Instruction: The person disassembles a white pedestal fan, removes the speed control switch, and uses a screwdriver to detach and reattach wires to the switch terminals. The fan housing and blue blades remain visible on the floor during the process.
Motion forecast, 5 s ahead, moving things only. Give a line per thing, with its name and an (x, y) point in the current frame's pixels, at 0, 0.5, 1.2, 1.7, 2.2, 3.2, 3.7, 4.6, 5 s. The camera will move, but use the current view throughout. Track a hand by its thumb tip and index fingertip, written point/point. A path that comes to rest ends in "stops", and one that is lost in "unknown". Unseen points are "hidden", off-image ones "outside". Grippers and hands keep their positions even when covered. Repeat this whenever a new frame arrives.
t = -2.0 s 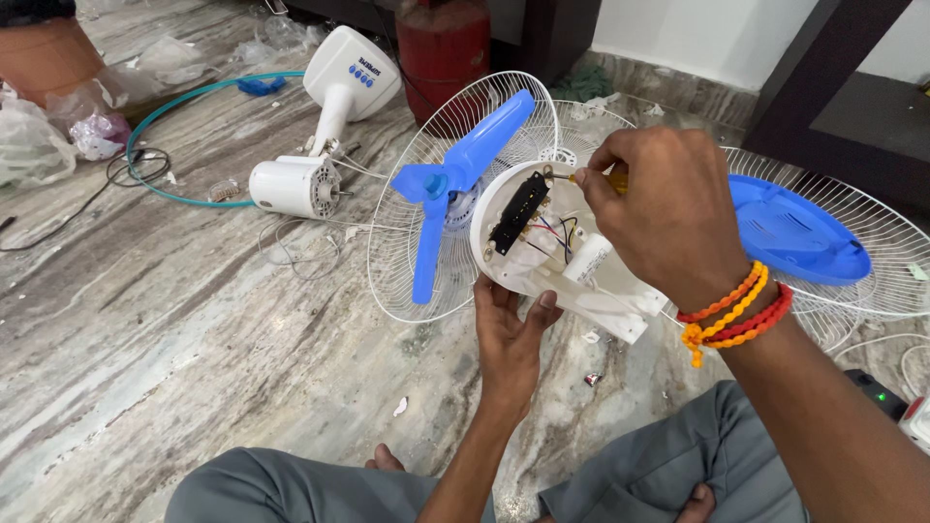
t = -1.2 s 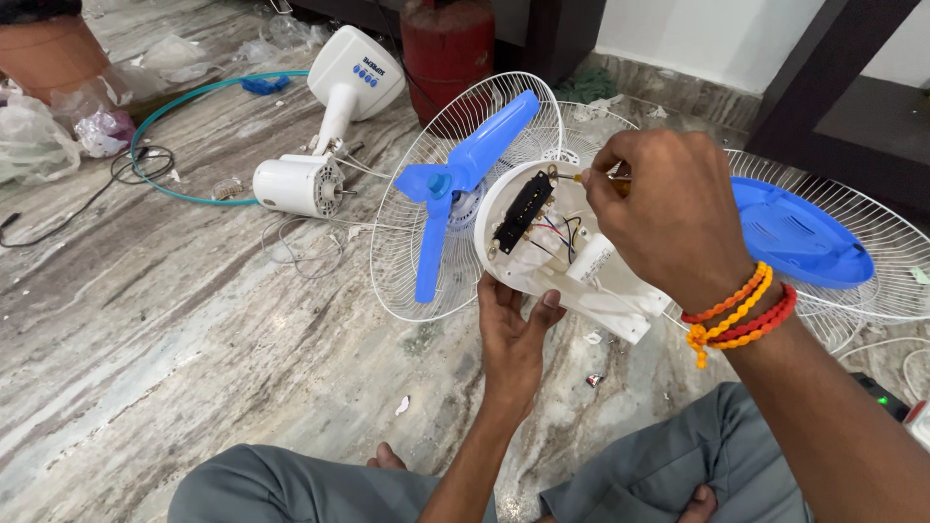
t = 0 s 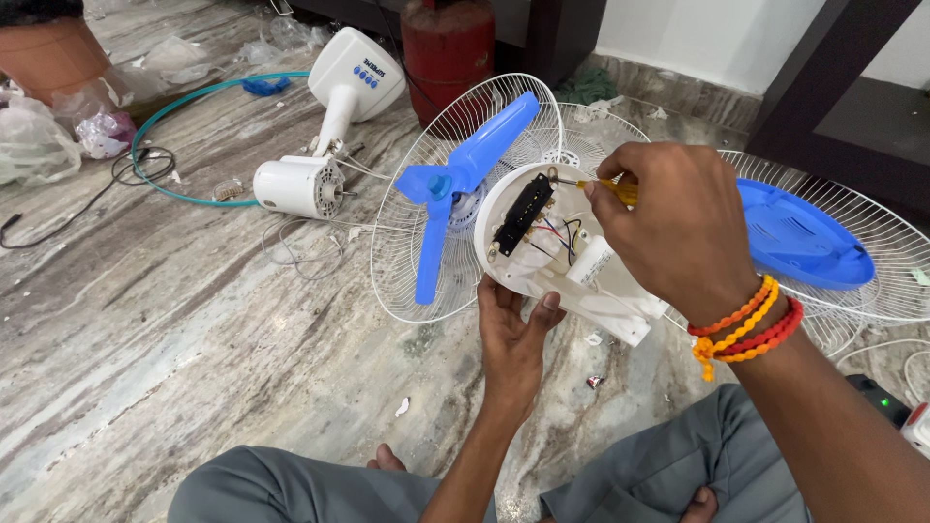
yellow-handled screwdriver: (607, 189) (607, 204) (597, 212) (576, 184) (566, 182) (618, 198) (730, 277) (637, 350) (639, 354)
right hand: (589, 184)/(605, 179) (592, 211)/(610, 195) (593, 228)/(609, 219) (554, 187)/(573, 185) (547, 183)/(565, 189) (582, 206)/(590, 206) (698, 277)/(690, 278) (629, 352)/(637, 358) (622, 352)/(624, 335)

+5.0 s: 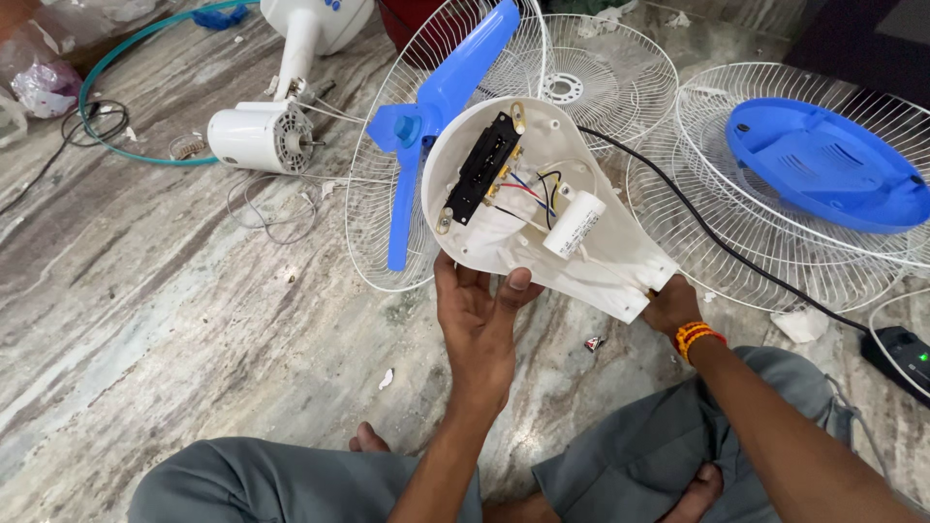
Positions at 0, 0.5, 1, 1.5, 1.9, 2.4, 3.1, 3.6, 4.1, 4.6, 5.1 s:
white plastic fan switch housing: (535, 202) (539, 202) (541, 208) (522, 189) (522, 187) (522, 185) (534, 170) (539, 168) (535, 165) (538, 167) (535, 158)
yellow-handled screwdriver: (651, 295) (681, 267) (737, 166) (556, 255) (529, 267) (522, 263) (462, 251) (470, 248) (479, 246) (475, 248) (489, 257)
left hand: (523, 272)/(473, 221) (524, 271)/(475, 220) (527, 275)/(480, 222) (524, 275)/(478, 224) (525, 272)/(482, 226) (526, 277)/(483, 232) (536, 295)/(483, 236) (537, 298)/(479, 236) (533, 294)/(479, 232) (524, 278)/(494, 232) (541, 295)/(486, 231)
right hand: (632, 293)/(635, 274) (676, 264)/(665, 260) (749, 174)/(740, 173) (542, 266)/(548, 237) (515, 278)/(516, 256) (505, 270)/(510, 257) (468, 270)/(500, 289) (466, 309)/(500, 290) (480, 259)/(527, 274) (486, 266)/(510, 276) (485, 279)/(516, 279)

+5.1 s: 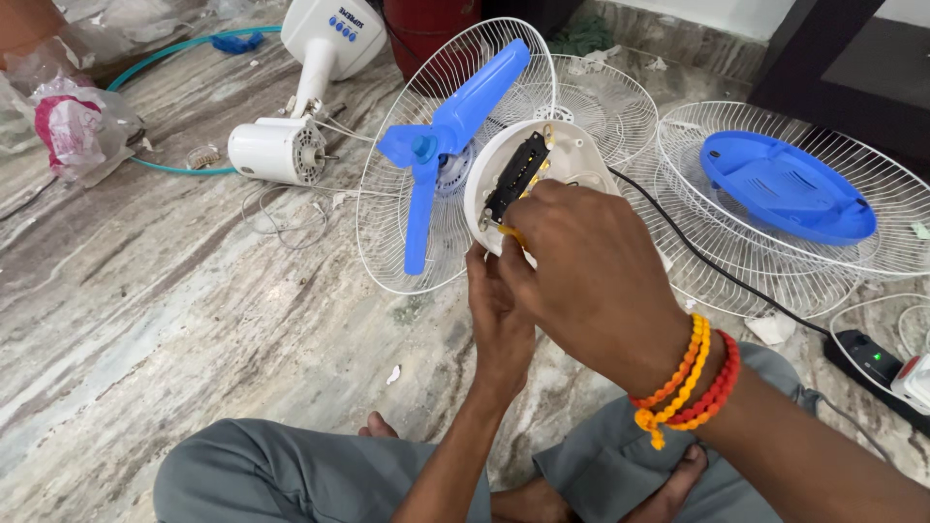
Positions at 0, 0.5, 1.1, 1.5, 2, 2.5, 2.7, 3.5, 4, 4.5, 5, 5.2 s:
yellow-handled screwdriver: (511, 232) (520, 235) (528, 239) (528, 236) (529, 240) (529, 239) (532, 240) (538, 240) (542, 242) (534, 241) (520, 249) (531, 248)
left hand: (544, 281)/(496, 230) (550, 281)/(503, 226) (553, 284)/(504, 228) (553, 283)/(508, 231) (553, 279)/(514, 232) (552, 282)/(508, 229) (557, 280)/(511, 226) (552, 276)/(510, 227) (553, 278)/(510, 227) (551, 276)/(508, 226) (553, 276)/(519, 235) (553, 284)/(504, 235)
right hand: (508, 249)/(532, 251) (516, 246)/(541, 260) (517, 249)/(534, 238) (520, 242)/(548, 257) (509, 241)/(540, 254) (520, 250)/(533, 227) (512, 240)/(548, 248) (520, 236)/(542, 235) (518, 235)/(549, 253) (518, 246)/(539, 226) (478, 250)/(532, 240) (498, 237)/(542, 229)

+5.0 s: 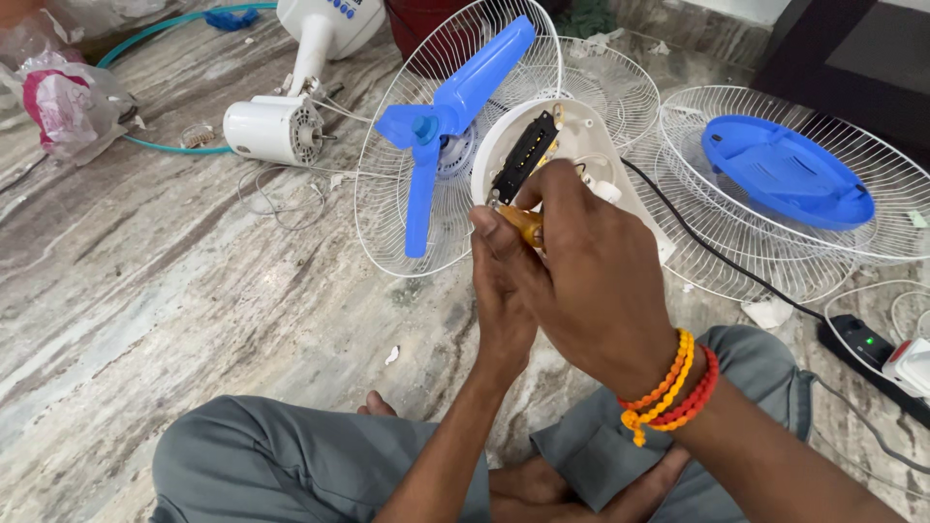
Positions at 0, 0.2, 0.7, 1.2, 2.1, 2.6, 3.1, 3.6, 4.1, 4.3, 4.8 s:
white plastic fan switch housing: (551, 154) (551, 153) (550, 161) (555, 173) (548, 179) (557, 157) (560, 159) (561, 159) (557, 189) (561, 187) (558, 169)
yellow-handled screwdriver: (523, 222) (535, 221) (536, 223) (549, 206) (575, 201) (544, 214) (574, 201) (604, 188) (631, 176) (695, 249) (682, 327)
left hand: (553, 254)/(519, 212) (553, 262)/(503, 213) (547, 252)/(512, 208) (552, 249)/(512, 205) (541, 250)/(507, 207) (548, 254)/(506, 204) (551, 255)/(509, 206) (550, 256)/(512, 209) (555, 247)/(515, 205) (550, 245)/(512, 204) (547, 224)/(502, 183)
right hand: (481, 223)/(535, 213) (501, 209)/(547, 201) (519, 231)/(517, 205) (543, 219)/(573, 184) (594, 157)/(587, 108) (497, 215)/(502, 199) (497, 217)/(496, 209) (502, 217)/(497, 200) (597, 174)/(598, 168) (664, 175)/(654, 173) (637, 283)/(632, 280)

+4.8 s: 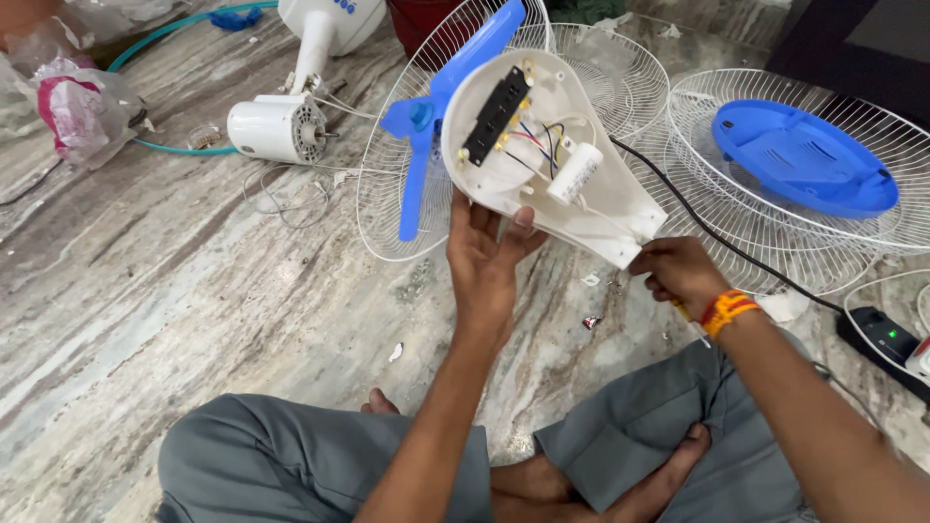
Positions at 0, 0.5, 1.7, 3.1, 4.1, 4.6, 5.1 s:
white plastic fan switch housing: (542, 151) (517, 120) (525, 139) (529, 148) stops
yellow-handled screwdriver: (684, 312) (617, 284) (744, 154) (632, 137) (626, 144) (620, 139) (616, 138)
left hand: (529, 211)/(485, 168) (498, 174)/(465, 133) (508, 192)/(461, 145) (509, 203)/(466, 159) stops
right hand: (637, 268)/(633, 265) (620, 295)/(610, 292) (770, 74)/(782, 108) (628, 132)/(641, 126) (625, 129)/(645, 141) (613, 128)/(633, 134) (611, 146)/(622, 136)

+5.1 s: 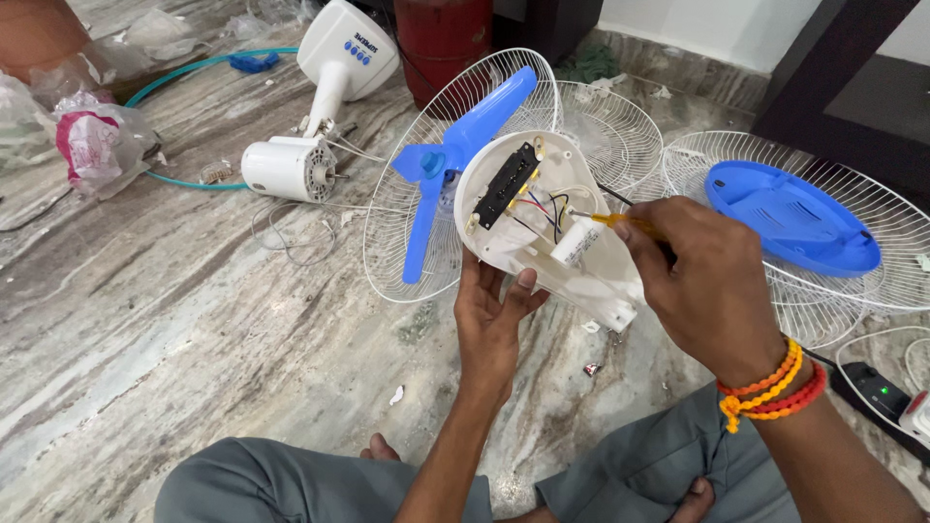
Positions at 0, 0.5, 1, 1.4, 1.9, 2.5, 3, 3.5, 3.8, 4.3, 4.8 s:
yellow-handled screwdriver: (628, 222) (625, 221) (610, 223) (614, 225) (602, 223) (612, 221) (612, 220) (606, 214) (601, 216) (609, 217) (599, 217)
right hand: (623, 229)/(633, 221) (624, 236)/(629, 218) (618, 227)/(629, 235) (602, 227)/(619, 236) (610, 244)/(623, 253) (610, 232)/(633, 244) (605, 237)/(636, 240) (604, 220)/(651, 237) (603, 235)/(637, 243) (609, 225)/(655, 251) (605, 236)/(636, 243)

